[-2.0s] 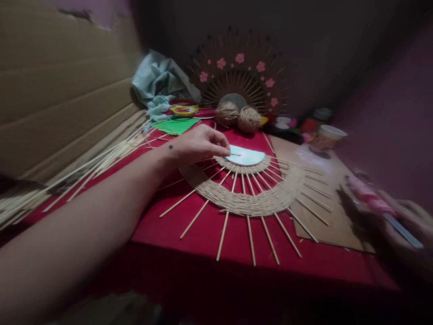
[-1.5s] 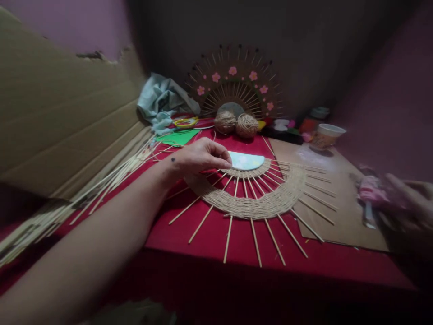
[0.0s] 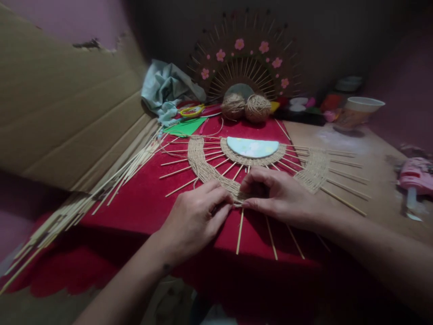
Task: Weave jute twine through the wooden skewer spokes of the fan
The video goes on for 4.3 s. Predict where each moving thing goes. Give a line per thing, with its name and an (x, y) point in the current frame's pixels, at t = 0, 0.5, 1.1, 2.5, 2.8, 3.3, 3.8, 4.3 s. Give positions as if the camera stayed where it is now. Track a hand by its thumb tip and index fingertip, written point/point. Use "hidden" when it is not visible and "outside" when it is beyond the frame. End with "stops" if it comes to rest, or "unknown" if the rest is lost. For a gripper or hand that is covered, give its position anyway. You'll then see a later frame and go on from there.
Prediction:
loose strand of jute twine: (233, 203) (234, 204) (234, 203) (233, 205) (234, 205) (233, 205) (233, 205) (220, 202)
left hand: (229, 204)/(232, 209) (230, 205)/(232, 209) (236, 205)/(231, 210) (227, 202)/(231, 205) (228, 204)/(231, 206) (229, 202)/(232, 205) (228, 201)/(234, 205) (215, 199)/(216, 201)
right hand: (243, 203)/(243, 195) (245, 203)/(244, 196) (248, 204)/(244, 199) (253, 203)/(245, 210) (257, 206)/(248, 213) (258, 207)/(248, 215) (256, 208)/(246, 217) (255, 205)/(247, 213)

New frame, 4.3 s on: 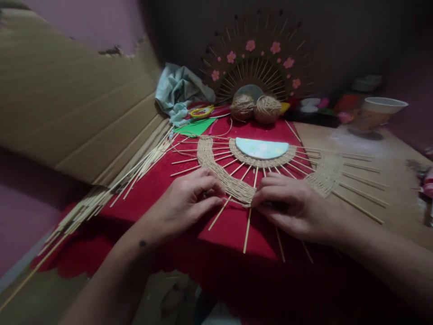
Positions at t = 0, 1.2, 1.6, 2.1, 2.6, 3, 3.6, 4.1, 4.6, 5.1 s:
loose strand of jute twine: (229, 200) (218, 214) (217, 223) (212, 228) (207, 228) (205, 226) (203, 208) (202, 202) (187, 215) (185, 195)
left hand: (224, 198)/(224, 199) (215, 216)/(220, 217) (209, 229)/(220, 228) (198, 233)/(213, 235) (200, 233)/(208, 233) (198, 234)/(206, 235) (199, 210)/(202, 212) (198, 205)/(200, 205) (181, 215)/(183, 216) (179, 198)/(177, 204)
right hand: (263, 205)/(255, 213) (273, 189)/(265, 189) (251, 183)/(241, 185) (236, 183)/(225, 183) (226, 198)/(230, 204) (226, 197)/(226, 203) (226, 195)/(230, 203) (228, 199)/(232, 205) stops

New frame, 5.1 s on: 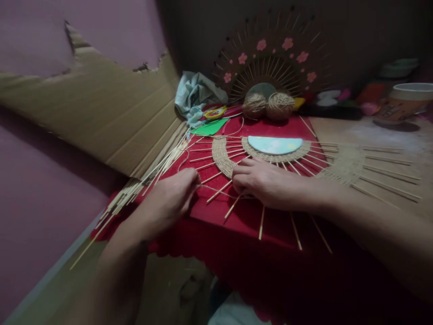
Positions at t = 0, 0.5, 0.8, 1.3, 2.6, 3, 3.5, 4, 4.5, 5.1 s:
loose strand of jute twine: (202, 186) (219, 171) (217, 167) (213, 168) (201, 178) (193, 188) (197, 171) (213, 155) (210, 154) (202, 152)
half-woven skewer and jute fan: (275, 166) (273, 166) (273, 165) (273, 164) (270, 167) (270, 167) (271, 166) (269, 166) (267, 164) (266, 163)
left hand: (197, 188)/(195, 193) (214, 167)/(216, 171) (213, 167)/(216, 168) (213, 169)/(214, 171) (197, 179)/(201, 180) (191, 189)/(193, 191) (192, 171)/(194, 175) (211, 153)/(213, 156) (210, 156)/(209, 157) (201, 156)/(202, 155)
right hand: (241, 191)/(246, 197) (244, 186)/(240, 193) (247, 189)/(241, 187) (249, 195)/(240, 192) (225, 181)/(226, 186) (228, 180)/(229, 185) (231, 181)/(230, 186) (236, 184)/(231, 189) (232, 181)/(219, 184) (234, 182)/(216, 179)

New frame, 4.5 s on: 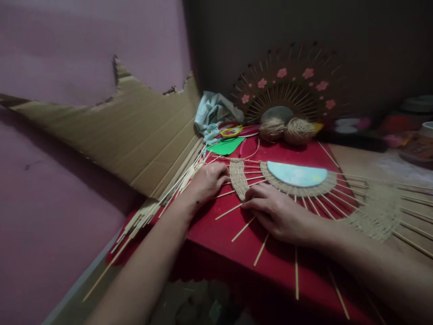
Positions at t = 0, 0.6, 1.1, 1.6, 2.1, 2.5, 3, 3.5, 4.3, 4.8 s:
loose strand of jute twine: (228, 176) (221, 173) (216, 181) (211, 183) (207, 177) (223, 163) (226, 164) (213, 165) (208, 162) (206, 162)
half-woven skewer and jute fan: (296, 200) (294, 198) (293, 200) (290, 201) (290, 200) (289, 199) (290, 199) (289, 199) (285, 200) (286, 202)
left hand: (229, 178)/(227, 179) (219, 177)/(220, 176) (214, 182)/(215, 184) (208, 188)/(211, 184) (205, 182)/(208, 180) (218, 170)/(226, 168) (223, 168)/(228, 168) (211, 166)/(212, 168) (206, 166)/(207, 167) (204, 164)/(206, 165)
right hand: (255, 212)/(241, 213) (257, 212)/(237, 206) (239, 190)/(231, 194) (226, 178)/(225, 182) (228, 176)/(227, 180) (229, 179)/(225, 181) (233, 179)/(227, 181) (229, 182)/(224, 182) (219, 169)/(221, 163) unknown

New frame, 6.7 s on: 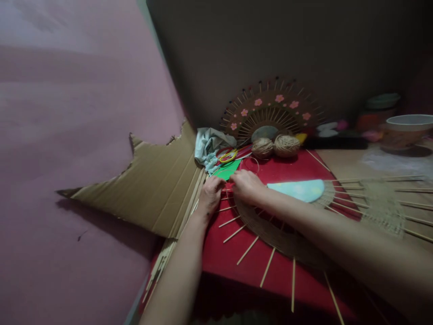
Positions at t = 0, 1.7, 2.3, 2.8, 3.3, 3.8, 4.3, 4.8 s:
loose strand of jute twine: (225, 182) (221, 181) (227, 179) (223, 172) (230, 183) (230, 181) (232, 190) (230, 197)
left hand: (223, 185)/(227, 186) (211, 183)/(214, 179) (222, 176)/(220, 172) (209, 172)/(207, 163) (231, 189)/(232, 188) (231, 185)/(235, 186) (234, 192)/(232, 195) (230, 206)/(228, 209)
right hand: (236, 184)/(233, 183) (235, 185)/(234, 186) (235, 186)/(233, 188) (232, 185)/(232, 187) (233, 180)/(235, 187) (231, 182)/(228, 178) (238, 188)/(232, 187) (238, 191)/(234, 193)

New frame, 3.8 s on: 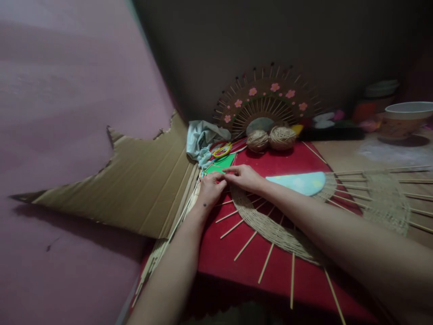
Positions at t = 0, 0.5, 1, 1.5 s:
loose strand of jute twine: (224, 176) (226, 186) (223, 193) (219, 198)
left hand: (225, 181)/(229, 181) (227, 189)/(225, 191) (224, 202)/(221, 206) (218, 204)/(218, 206)
right hand: (225, 178)/(222, 173) (232, 184)/(226, 183) (233, 186)/(228, 188) (229, 191)/(226, 193)

